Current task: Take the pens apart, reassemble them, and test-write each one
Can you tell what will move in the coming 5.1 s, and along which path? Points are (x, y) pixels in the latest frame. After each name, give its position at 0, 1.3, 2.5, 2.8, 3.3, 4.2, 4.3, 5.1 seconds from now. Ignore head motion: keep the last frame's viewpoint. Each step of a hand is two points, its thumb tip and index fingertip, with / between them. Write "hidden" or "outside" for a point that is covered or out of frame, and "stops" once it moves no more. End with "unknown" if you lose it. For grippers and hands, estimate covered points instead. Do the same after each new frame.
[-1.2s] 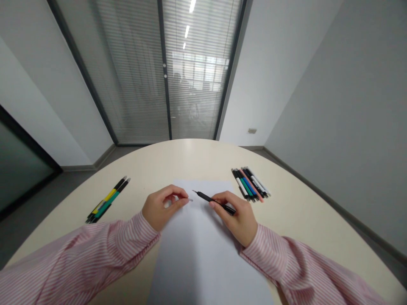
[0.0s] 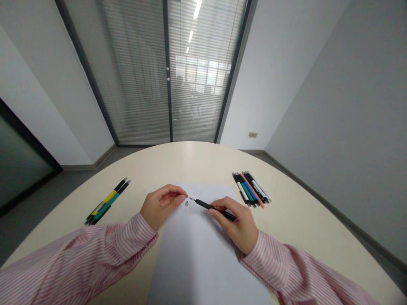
black pen: (214, 209) (214, 211) (210, 215) (210, 217) (210, 218) (209, 214) (209, 213) (220, 198)
silver pen tip cone: (186, 203) (186, 201) (192, 213) (192, 211) (192, 213) (190, 209) (189, 207) (207, 213)
left hand: (184, 198)/(184, 195) (188, 198)/(185, 198) (191, 212)/(193, 210) (190, 212)/(192, 208) (190, 213)/(193, 210) (187, 208)/(189, 208) (187, 208)/(189, 207) (192, 225)/(185, 226)
right hand: (211, 211)/(211, 211) (210, 212)/(212, 212) (210, 217)/(207, 216) (208, 221)/(206, 216) (207, 221)/(208, 220) (211, 216)/(209, 217) (209, 218)/(210, 213) (230, 182)/(228, 184)

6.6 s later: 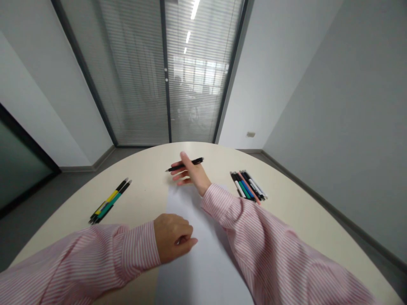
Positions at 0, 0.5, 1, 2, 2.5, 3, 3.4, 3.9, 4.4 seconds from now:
black pen: (186, 164) (181, 172) (178, 174) (177, 173) (198, 168) (219, 191) (213, 194) (215, 195) (271, 173)
silver pen tip cone: (168, 170) hidden hidden hidden hidden (201, 203) (198, 215) (203, 218) hidden
left hand: (194, 238)/(181, 244) (178, 207)/(172, 201) (176, 206)/(169, 194) stops
right hand: (180, 156)/(175, 166) (167, 178)/(173, 182) (168, 181)/(172, 185) (170, 180)/(173, 184) (175, 167)/(180, 173) (212, 177)/(209, 180) (231, 172)/(212, 188) (228, 173)/(215, 176) (273, 178)/(275, 177)

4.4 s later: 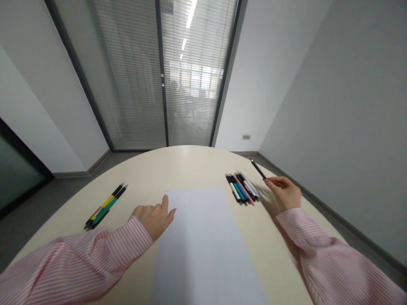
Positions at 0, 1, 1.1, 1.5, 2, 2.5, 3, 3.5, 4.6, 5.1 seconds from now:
black pen: (262, 175) (253, 185) stops
green pen with black grip: (109, 207) (109, 207) (109, 207) (121, 208) (139, 209) (163, 211) (200, 207) stops
silver pen tip cone: (127, 186) (127, 186) (127, 186) hidden hidden hidden (176, 206) stops
left hand: (172, 210)/(166, 196) (172, 209)/(166, 199) (169, 202)/(163, 199) (126, 184)/(126, 183) unknown
right hand: (265, 180)/(266, 179) (198, 237)/(206, 247) (191, 248)/(200, 257) (192, 248)/(200, 256) (194, 249)/(202, 256) (194, 247)/(203, 257) (209, 210)/(207, 205) (214, 202)/(210, 203) (212, 205)/(208, 206) (212, 205)/(207, 206)

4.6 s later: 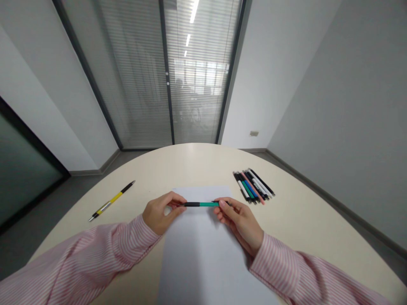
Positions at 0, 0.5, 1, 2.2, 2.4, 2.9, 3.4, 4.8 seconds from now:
green pen with black grip: (205, 204) (206, 204) (206, 204) (208, 203) (208, 203) (210, 199) (209, 200) (214, 197)
silver pen tip cone: (183, 204) (184, 204) (184, 204) (181, 203) (180, 203) (177, 195) (177, 200) (177, 201)
small pen spring: hidden hidden hidden hidden hidden (186, 195) (185, 198) (166, 187)
left hand: (183, 207)/(184, 203) (183, 204)/(185, 203) (183, 204)/(184, 204) (184, 207)/(177, 207) (184, 207)/(178, 204) (176, 195)/(179, 194) (175, 202)/(182, 189) (165, 192)/(163, 192)
right hand: (220, 202)/(215, 203) (220, 202)/(215, 203) (221, 202)/(216, 202) (223, 200)/(218, 202) (224, 200)/(219, 201) (226, 198)/(221, 199) (225, 198)/(220, 200) (229, 196)/(225, 198)

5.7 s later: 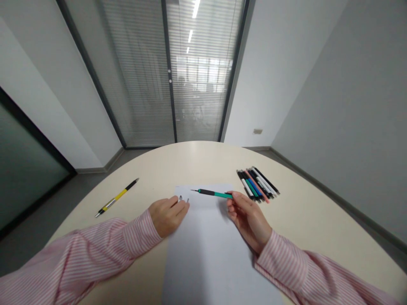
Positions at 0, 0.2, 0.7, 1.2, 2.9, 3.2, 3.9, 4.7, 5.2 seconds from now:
green pen with black grip: (218, 194) (217, 194) (214, 199) (223, 191) (210, 207) (210, 207) (210, 207) (214, 194) (217, 190)
thin ink refill: (194, 191) (195, 191) (191, 199) (184, 195) (196, 214) stops
left hand: (185, 206)/(189, 204) (186, 206)/(189, 205) (188, 202)/(187, 200) (172, 204)/(174, 202) (194, 257)/(201, 254) unknown
right hand: (233, 193)/(229, 195) (233, 193)/(229, 195) (230, 195)/(225, 197) (238, 193)/(235, 193) (213, 223)/(214, 222) (214, 247)/(221, 255) (207, 246)/(218, 258) (223, 205)/(216, 198) (226, 203)/(219, 199)

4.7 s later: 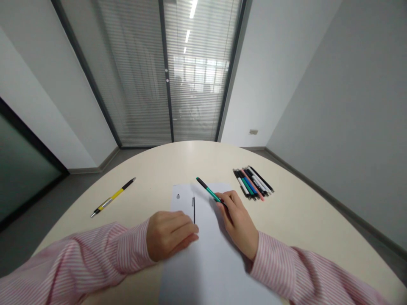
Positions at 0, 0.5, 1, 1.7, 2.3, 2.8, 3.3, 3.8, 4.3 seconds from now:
green pen with black grip: (212, 193) (215, 190) (211, 196) (209, 199) (207, 200) (205, 201) (211, 195) (210, 195) (208, 199)
small pen spring: (193, 202) (193, 202) (193, 202) (193, 202) (193, 202) (193, 202) (193, 202) (189, 202) (185, 190)
thin ink refill: (194, 212) (193, 214) (166, 177) (173, 180) (187, 194) (186, 193) (193, 185) (193, 182) (188, 190)
left hand: (195, 236)/(196, 235) (193, 222)/(198, 219) (166, 176)/(164, 176) (174, 182)/(172, 181) (184, 195)/(183, 193) (185, 194)/(183, 194) (187, 200)/(190, 187) (187, 199)/(188, 201) (181, 189)/(185, 186)

